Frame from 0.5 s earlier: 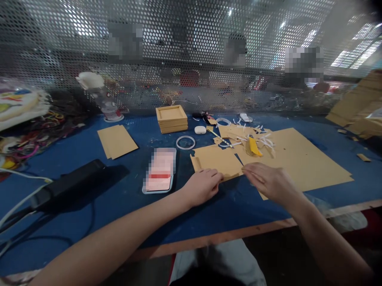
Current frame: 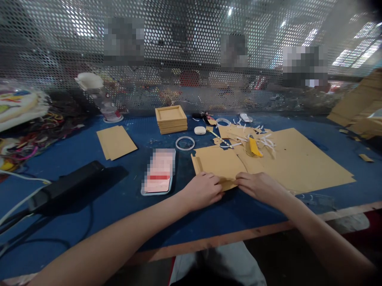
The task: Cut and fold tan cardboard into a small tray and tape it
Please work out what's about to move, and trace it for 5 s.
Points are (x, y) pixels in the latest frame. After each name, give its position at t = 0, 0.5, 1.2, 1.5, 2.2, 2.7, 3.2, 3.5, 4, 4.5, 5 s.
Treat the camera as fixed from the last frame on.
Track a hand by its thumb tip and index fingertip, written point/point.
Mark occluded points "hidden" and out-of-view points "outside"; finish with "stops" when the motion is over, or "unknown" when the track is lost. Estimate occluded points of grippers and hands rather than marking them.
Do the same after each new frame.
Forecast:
clear plastic stencil ruler: (288, 189) (288, 189) (288, 189) (288, 189) (272, 188) (257, 220) (231, 232) (233, 231) (256, 229) (275, 219) (269, 198)
left hand: (223, 195)/(217, 192) (221, 181)/(212, 183) (221, 183)/(213, 184) (221, 184)/(213, 184) (220, 183)/(225, 181) (219, 183)/(223, 180) (217, 181)/(221, 181) (216, 180)/(221, 181) (217, 179)/(225, 176) (222, 189)/(216, 177) (220, 187)/(217, 184)
right hand: (240, 185)/(237, 186) (231, 179)/(236, 178) (231, 179)/(235, 178) (231, 179)/(235, 178) (239, 171)/(237, 165) (228, 189)/(232, 193) (212, 190)/(218, 196) (214, 189)/(220, 195) (231, 183)/(240, 190) (251, 177)/(261, 186) (242, 173)/(239, 163)

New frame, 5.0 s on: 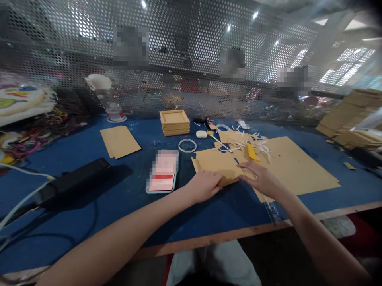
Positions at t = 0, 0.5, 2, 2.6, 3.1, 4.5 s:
clear plastic stencil ruler: (267, 200) (267, 200) (267, 200) (266, 196) (273, 198) (252, 231)
left hand: (221, 188)/(218, 184) (224, 191)/(219, 190) (221, 185)/(216, 186) (221, 187)/(227, 184) stops
right hand: (241, 174)/(239, 166) (235, 186)/(231, 188) (229, 180)/(230, 181) (242, 164)/(239, 168) (249, 170)/(260, 175) (234, 184)/(237, 194)

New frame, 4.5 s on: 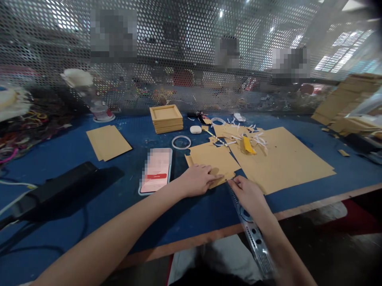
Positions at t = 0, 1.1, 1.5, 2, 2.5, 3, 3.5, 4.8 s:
clear plastic stencil ruler: (249, 226) (264, 194) stops
left hand: (213, 181)/(223, 177) (217, 187)/(210, 181) (215, 189)/(215, 187) (219, 185)/(213, 186) (217, 186)/(214, 189) (216, 187)/(212, 190) (212, 187)/(208, 190) (217, 188)/(226, 185)
right hand: (230, 179)/(234, 189) (233, 170)/(231, 164) (230, 182)/(229, 182) (228, 181)/(230, 183) (230, 178)/(233, 179) (230, 179)/(233, 179) (230, 179)/(233, 180) (232, 181)/(237, 182)

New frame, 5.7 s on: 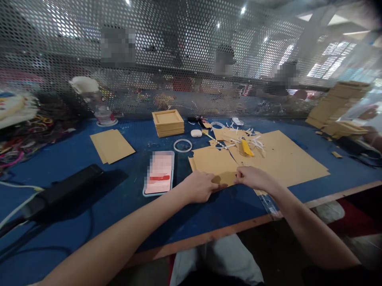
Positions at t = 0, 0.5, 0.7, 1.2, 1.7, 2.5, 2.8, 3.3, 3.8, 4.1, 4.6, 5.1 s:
notched tan cardboard tray blank: (214, 166) (215, 166) (215, 167) (215, 165) (215, 165) (214, 165) (215, 165) (215, 165) (216, 165) (216, 164) (218, 165) (217, 159)
clear plastic stencil ruler: (263, 194) (263, 193) (265, 195) (253, 232) (244, 236) (253, 237) (261, 233) (272, 227) (264, 176) (268, 177) (269, 179) (258, 171)
left hand: (214, 190)/(226, 186) (214, 189)/(228, 186) (214, 189)/(227, 186) (219, 189)/(227, 186) (216, 189)/(224, 187) (217, 189)/(226, 187) (216, 188)/(227, 186) (225, 189)/(224, 186) (223, 190)/(219, 188) (218, 179)/(223, 173) (224, 181)/(218, 184) (208, 165)/(211, 165)
right hand: (235, 181)/(240, 181) (245, 166)/(253, 170) (243, 171)/(254, 175) (230, 200)/(230, 197) (219, 194)/(222, 197) (229, 189)/(234, 193) (239, 185)/(242, 189) (248, 180)/(251, 184) (248, 155)/(251, 155) (247, 155)/(249, 155) (245, 158)/(247, 158) (242, 152)/(242, 154)

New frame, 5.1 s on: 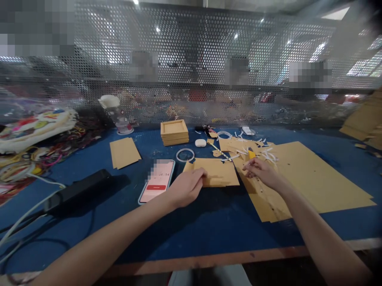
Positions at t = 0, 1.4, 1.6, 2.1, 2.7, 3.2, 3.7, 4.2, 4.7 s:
notched tan cardboard tray blank: (213, 172) (216, 195) (213, 193) (212, 186) (211, 183) stops
clear plastic stencil ruler: (261, 191) (250, 181) (250, 181) (250, 181) (250, 181) (250, 181) (250, 181) (250, 181) (264, 196)
left hand: (202, 178)/(206, 179) (212, 235)/(201, 216) (203, 219)/(195, 204) (202, 217)/(199, 206) (208, 207)/(202, 206) (209, 193)/(199, 195) (207, 196)/(202, 195) stops
right hand: (246, 166)/(247, 168) (236, 209)/(232, 207) (229, 212)/(227, 210) (229, 203)/(223, 202) (226, 200)/(226, 202) (223, 192)/(227, 193) (221, 193)/(225, 192) (221, 193)/(224, 193) (253, 172)/(263, 178)

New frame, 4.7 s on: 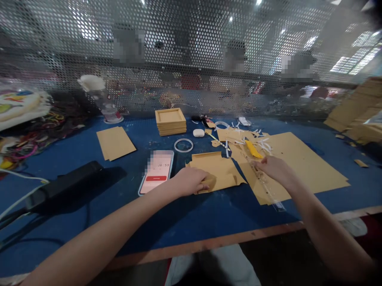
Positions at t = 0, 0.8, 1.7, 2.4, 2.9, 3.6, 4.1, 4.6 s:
clear plastic stencil ruler: (264, 183) (255, 179) (216, 238) (225, 238) (243, 235) (264, 231) (261, 189) (256, 182)
left hand: (209, 187)/(202, 184) (210, 186)/(200, 183) (204, 184)/(200, 184) (209, 186)/(201, 184) (209, 186)/(201, 184) (209, 186)/(201, 184) (210, 185)/(205, 185) (216, 199)/(212, 196)
right hand: (251, 161)/(260, 166) (250, 166)/(250, 162) (202, 192)/(207, 200) (210, 193)/(216, 199) (221, 189)/(230, 197) (240, 187)/(250, 194) (252, 162)/(253, 161) (236, 192)/(228, 192)

